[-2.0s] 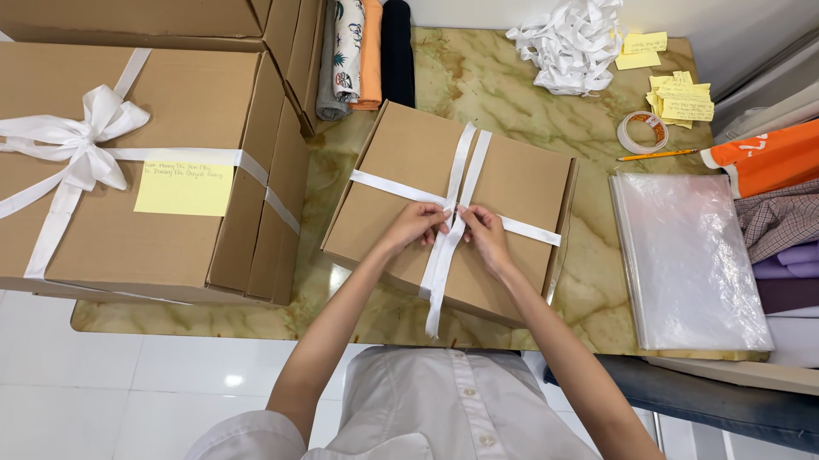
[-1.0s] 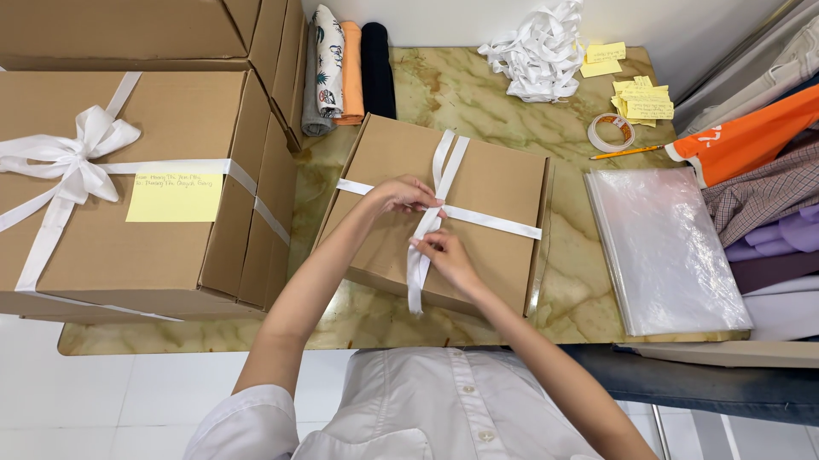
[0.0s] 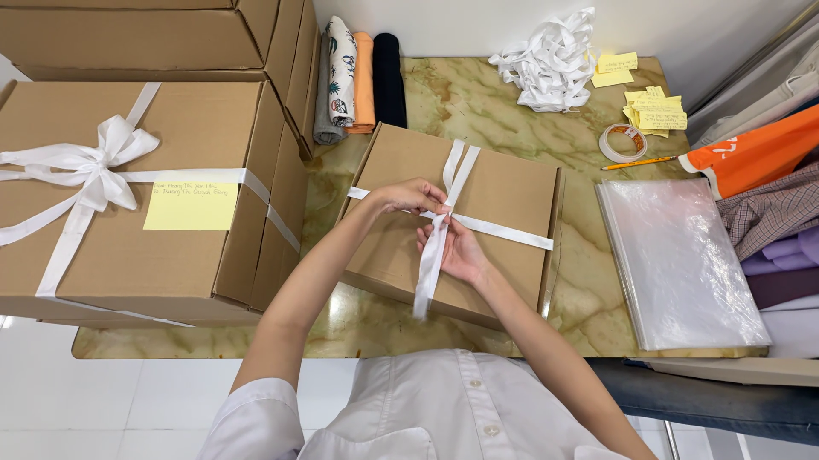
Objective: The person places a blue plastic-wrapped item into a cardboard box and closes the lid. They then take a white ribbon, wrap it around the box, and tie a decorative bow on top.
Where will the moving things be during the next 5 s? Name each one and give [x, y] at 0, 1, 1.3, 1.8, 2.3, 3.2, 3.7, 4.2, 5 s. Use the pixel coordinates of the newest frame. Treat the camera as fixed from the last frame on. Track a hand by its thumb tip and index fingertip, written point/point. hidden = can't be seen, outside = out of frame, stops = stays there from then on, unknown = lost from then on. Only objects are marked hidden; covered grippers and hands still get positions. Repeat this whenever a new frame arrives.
left hand: [449, 213]/[450, 210] [454, 202]/[452, 205] [457, 204]/[455, 207] [451, 196]/[450, 206] [440, 195]/[435, 203] [396, 181]/[395, 177] [401, 190]/[403, 187] [400, 173]/[402, 168] [396, 195]/[400, 190]
right hand: [446, 213]/[436, 225] [534, 215]/[535, 208] [542, 205]/[541, 196] [465, 211]/[472, 211] [482, 214]/[488, 218] [485, 228]/[492, 225] [489, 235]/[462, 225] [496, 223]/[468, 197] [479, 246]/[452, 238]

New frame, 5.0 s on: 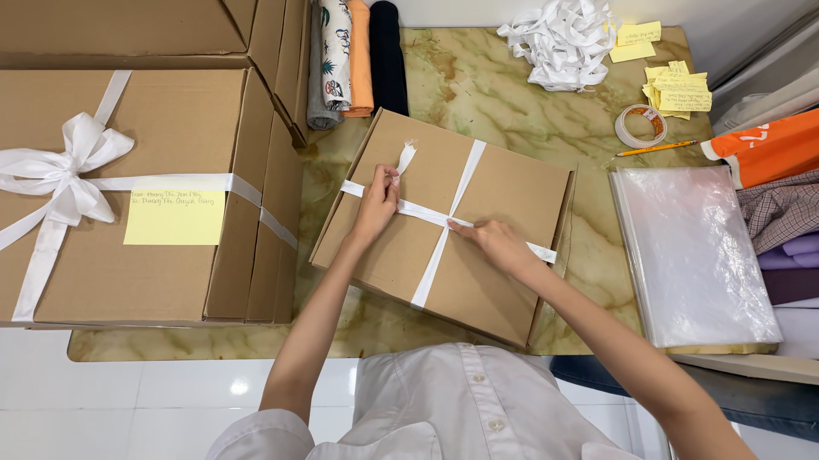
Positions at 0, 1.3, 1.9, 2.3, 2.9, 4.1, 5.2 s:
flat brown cardboard box: [447, 221] [450, 227] [449, 227] [449, 227] [449, 227] [448, 228] [480, 236]
white satin ribbon: [449, 221] [449, 224] [450, 223] [449, 226] [446, 224] [447, 225] [480, 233]
left hand: [394, 182]/[397, 177] [409, 249]/[401, 254] [433, 245]/[424, 237] [429, 228]/[430, 230] [428, 192]/[435, 196] [450, 189]/[448, 191] [474, 214]/[474, 210]
right hand: [482, 237]/[453, 228] [484, 241]/[457, 235] [483, 241]/[456, 233] [482, 238]/[454, 233] [481, 242]/[456, 238] [481, 243]/[453, 236] [513, 246]/[487, 243]

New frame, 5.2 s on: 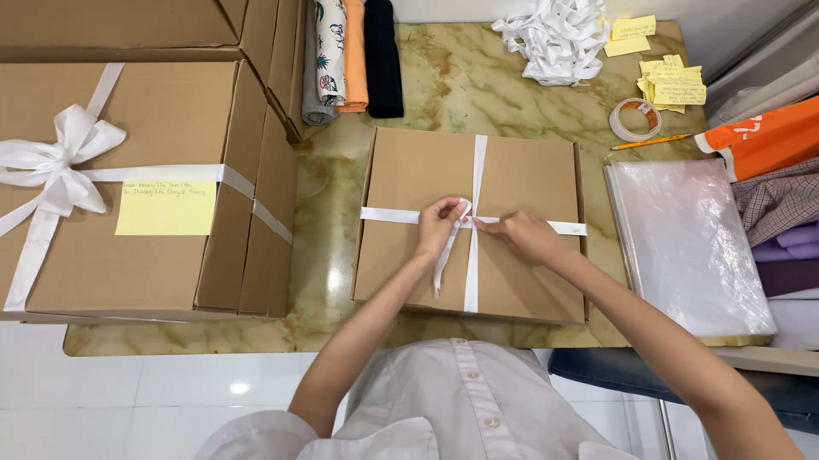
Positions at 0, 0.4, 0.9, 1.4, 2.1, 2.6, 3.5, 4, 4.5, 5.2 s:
left hand: [466, 203]/[466, 199] [464, 199]/[466, 200] [469, 199]/[452, 190] [475, 203]/[480, 200] [468, 203]/[474, 202] [466, 201]/[470, 200] [471, 200]/[473, 193] [475, 211]/[475, 190] [476, 220]/[476, 194] [472, 216]/[477, 205]
right hand: [503, 232]/[478, 230] [498, 236]/[471, 226] [502, 237]/[478, 231] [506, 229]/[490, 213] [494, 205]/[494, 213] [496, 189]/[493, 196] [482, 205]/[484, 189] [473, 219]/[478, 203] [475, 203]/[475, 195] [481, 212]/[476, 204]

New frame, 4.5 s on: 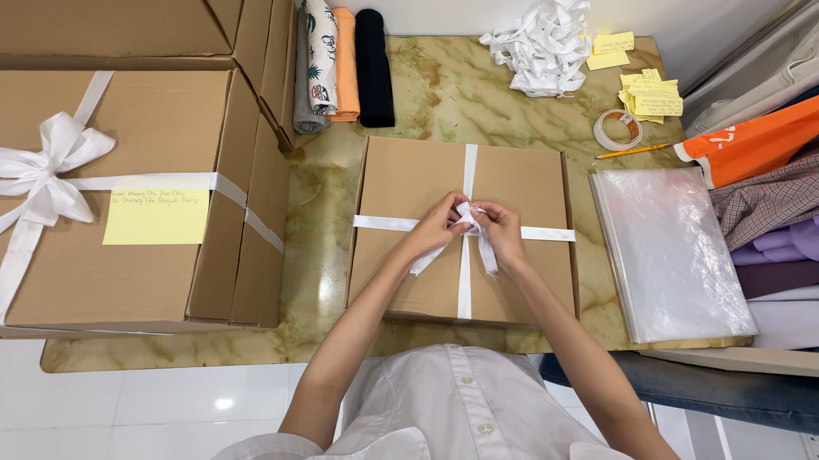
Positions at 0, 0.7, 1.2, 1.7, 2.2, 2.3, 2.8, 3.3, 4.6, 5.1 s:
left hand: [469, 226]/[469, 200] [466, 222]/[470, 211] [467, 221]/[470, 212] [461, 221]/[467, 216] [456, 210]/[465, 204] [457, 218]/[467, 205] [461, 208]/[469, 205] [468, 213]/[465, 202] [429, 202]/[427, 196] [448, 238]/[449, 233]
right hand: [468, 210]/[468, 202] [475, 218]/[469, 211] [474, 218]/[473, 207] [486, 221]/[470, 228] [478, 231]/[467, 223] [479, 229]/[468, 223] [480, 227]/[466, 223] [479, 225]/[471, 226] [513, 226]/[516, 226] [492, 245]/[503, 242]

